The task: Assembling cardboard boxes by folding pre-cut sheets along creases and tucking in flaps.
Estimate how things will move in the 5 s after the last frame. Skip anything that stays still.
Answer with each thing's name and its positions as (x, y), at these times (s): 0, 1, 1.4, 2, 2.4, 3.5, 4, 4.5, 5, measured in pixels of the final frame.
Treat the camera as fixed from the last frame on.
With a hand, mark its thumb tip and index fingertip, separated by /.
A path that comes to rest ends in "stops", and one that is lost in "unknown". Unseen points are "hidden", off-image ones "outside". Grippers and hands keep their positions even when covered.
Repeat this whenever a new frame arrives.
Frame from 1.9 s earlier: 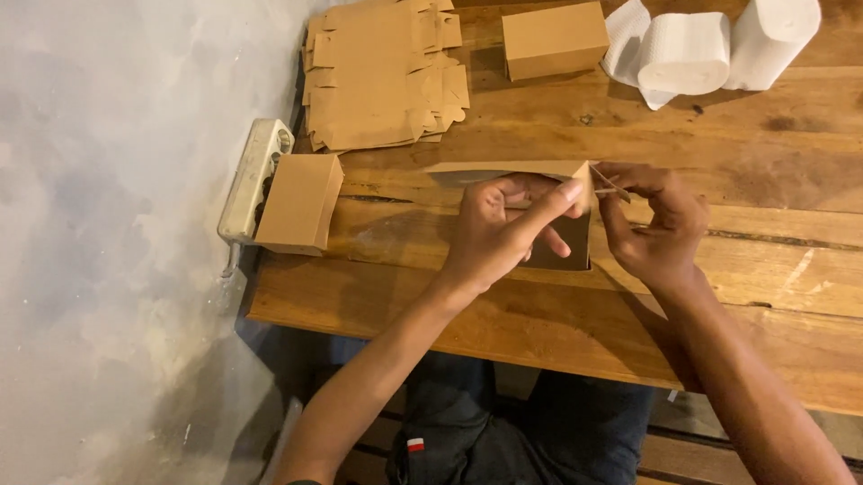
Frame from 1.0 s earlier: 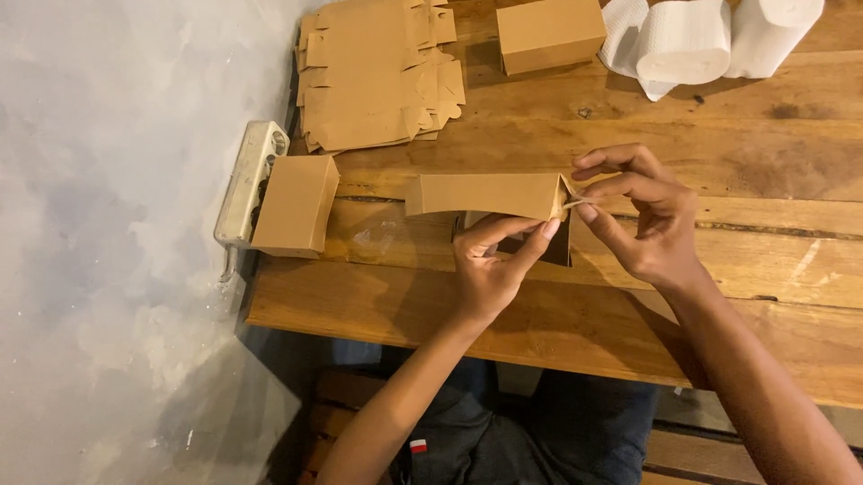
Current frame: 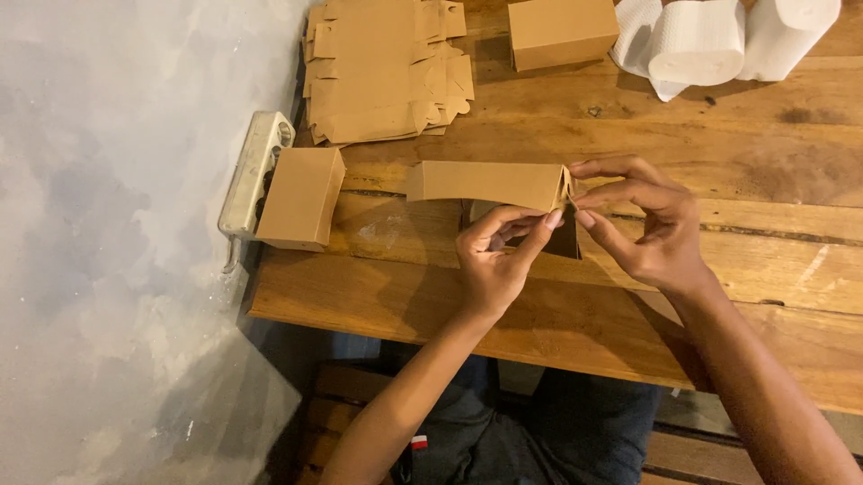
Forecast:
brown cardboard box with hinged lid: (507, 205) (509, 203) (509, 200) (576, 168) (590, 164) (614, 163) (616, 167) (620, 166) (627, 169)
left hand: (559, 220)/(547, 209) (564, 220)/(550, 216) (570, 221)/(552, 217) (488, 158)/(479, 151) (495, 176)/(494, 168) (531, 200)/(531, 198) (531, 200)/(532, 196) (539, 210)/(537, 205) (555, 226)/(539, 192)
right hand: (576, 212)/(572, 199) (554, 222)/(576, 188) (561, 217)/(584, 170) (656, 142)/(688, 103) (598, 194)/(587, 195) (555, 207)/(563, 208) (557, 210)/(568, 206) (564, 204)/(565, 204) (562, 203)/(564, 198)

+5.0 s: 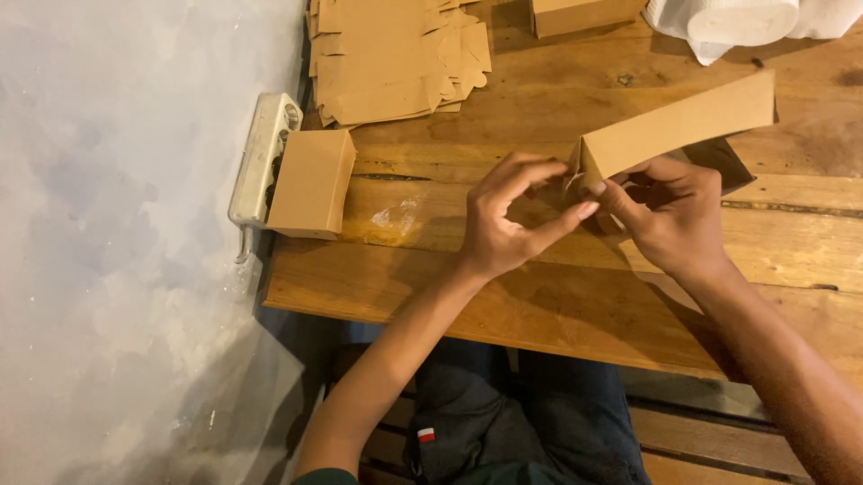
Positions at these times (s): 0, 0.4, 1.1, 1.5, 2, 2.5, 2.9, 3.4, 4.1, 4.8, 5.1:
brown cardboard box with hinged lid: (670, 143) (665, 143) (665, 151) (656, 149) (657, 155) (659, 154) (613, 152) (584, 150) (544, 172) (534, 176) (556, 154)
left hand: (587, 210)/(569, 172) (577, 189)/(585, 184) (566, 170)/(563, 170) (580, 180)/(566, 187) (565, 176)/(563, 187) (570, 167)/(564, 160) (518, 152)/(513, 152) (506, 130)/(500, 126) (482, 115)/(472, 118) (467, 113)/(460, 116) (477, 109)/(451, 84)
right hand: (593, 182)/(595, 177) (600, 175)/(606, 179) (588, 168)/(594, 172) (584, 171)/(590, 171) (597, 179)/(592, 158) (593, 166)/(589, 170) (551, 198)/(559, 187) (528, 240)/(524, 239) (617, 157)/(623, 100) (597, 178)/(615, 115) (619, 154)/(641, 104)

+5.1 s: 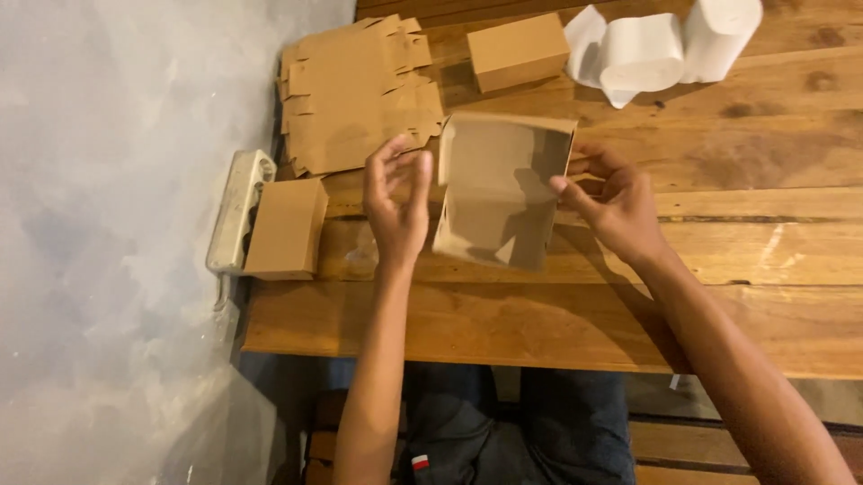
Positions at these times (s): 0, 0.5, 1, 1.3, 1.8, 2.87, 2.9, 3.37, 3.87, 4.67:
brown cardboard box with hinged lid: (502, 189) (535, 141) (514, 158) (509, 162) (499, 177) (521, 29) (520, 29) (510, 41) stops
flat pre-cut cardboard sheet: (353, 94) (353, 94) (353, 94) (353, 94) (353, 94) (353, 94) (353, 94) (353, 94) (353, 85) (566, 50)
left hand: (429, 155)/(405, 136) (549, 220)/(456, 131) (532, 211)/(484, 146) (527, 209)/(480, 155) (545, 250)/(490, 127) (495, 169)/(493, 139) (495, 169)/(493, 139) (492, 182)/(489, 177) (485, 179)/(475, 182) (457, 244)/(454, 256)
right hand: (552, 185)/(565, 143) (571, 180)/(597, 135) (548, 218)/(564, 163) (544, 215)/(560, 165) (522, 213)/(508, 173) (533, 55)/outside (534, 55)/outside (371, 160)/(358, 128) (358, 139)/(365, 135) outside

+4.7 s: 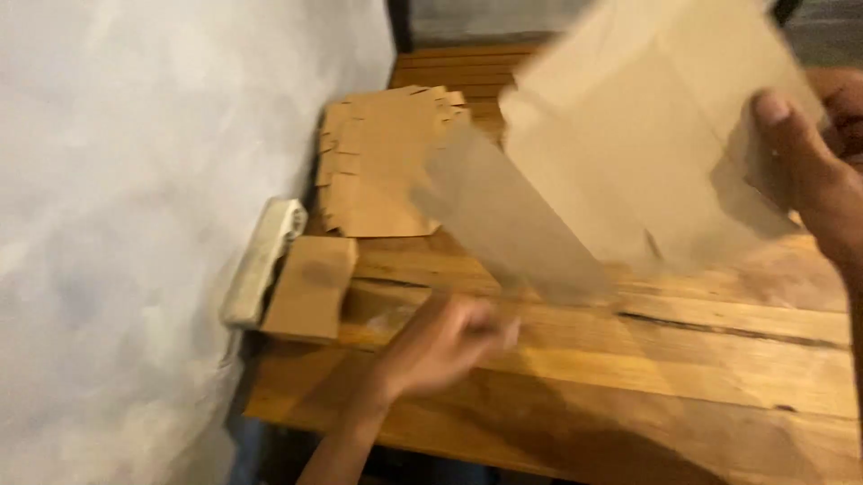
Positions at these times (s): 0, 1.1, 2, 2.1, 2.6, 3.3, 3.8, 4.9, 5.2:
flat pre-cut cardboard sheet: (627, 155) (592, 326) (555, 312) (542, 314) (532, 315) (526, 317) stops
left hand: (516, 346)/(506, 353) (660, 405)/(666, 347) (607, 364)/(595, 271) (606, 366)/(596, 267) (636, 368)/(623, 286) (612, 386)/(617, 284) (617, 391)/(619, 287) (618, 405)/(614, 291) (621, 407)/(612, 286)
right hand: (789, 119)/(782, 104) (569, 382)/(564, 330) (667, 275)/(665, 265) (659, 273)/(654, 266) (640, 292)/(627, 280) (638, 403)/(665, 295) (629, 376)/(657, 276) (626, 399)/(651, 290) (618, 344)/(651, 264)

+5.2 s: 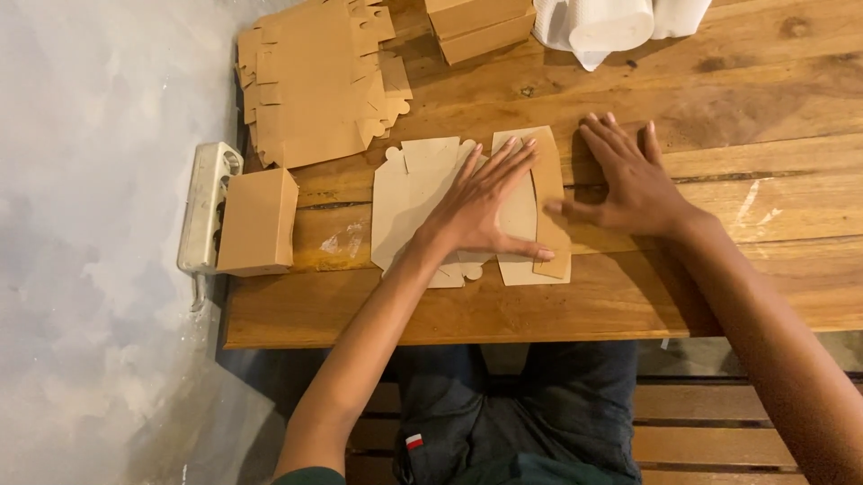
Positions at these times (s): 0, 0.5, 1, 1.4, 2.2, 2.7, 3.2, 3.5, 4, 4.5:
flat pre-cut cardboard sheet: (471, 210) (473, 209) (471, 211) (470, 210) (472, 210) (495, 203) (485, 185) (482, 191) (479, 207) (468, 207)
left hand: (550, 265)/(539, 156) (548, 262)/(541, 157) (547, 263)/(541, 159) (548, 263)/(541, 157) (516, 170)/(519, 155) (452, 146)/(474, 141) (362, 126)/(375, 119) (391, 126)/(373, 107) (544, 253)/(542, 172) (548, 259)/(542, 164)
right hand: (548, 210)/(577, 127) (554, 192)/(581, 106) (558, 255)/(572, 138) (550, 169)/(566, 120) (571, 202)/(525, 168) (587, 208)/(583, 176) (588, 176)/(596, 168) (581, 181)/(585, 161) (587, 179)/(573, 186) (551, 242)/(556, 170)

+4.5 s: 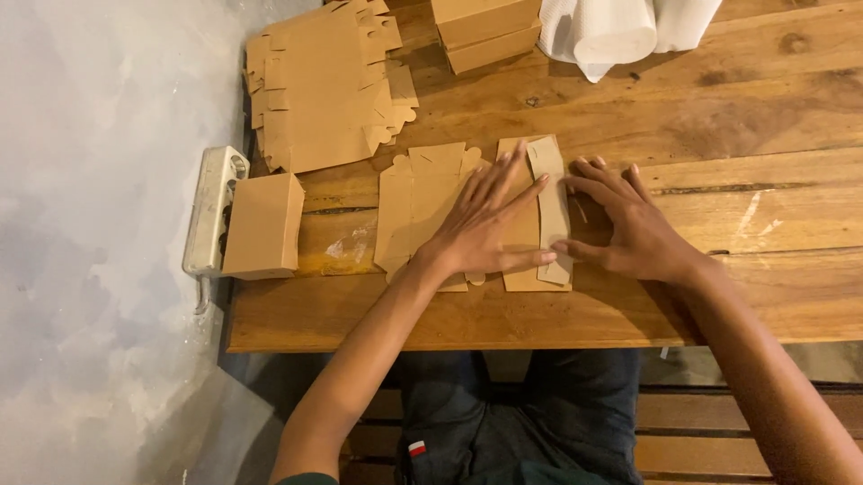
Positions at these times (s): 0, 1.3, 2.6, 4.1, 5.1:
flat pre-cut cardboard sheet: (475, 216) (473, 217) (474, 215) (478, 218) (514, 211)
left hand: (554, 268)/(548, 175) (550, 270)/(545, 176) (549, 282)/(546, 179) (518, 214)/(514, 145) (560, 274)/(544, 206)
right hand: (556, 252)/(562, 180) (562, 250)/(578, 159) (560, 244)/(583, 146) (572, 242)/(554, 217) (566, 267)/(573, 267)

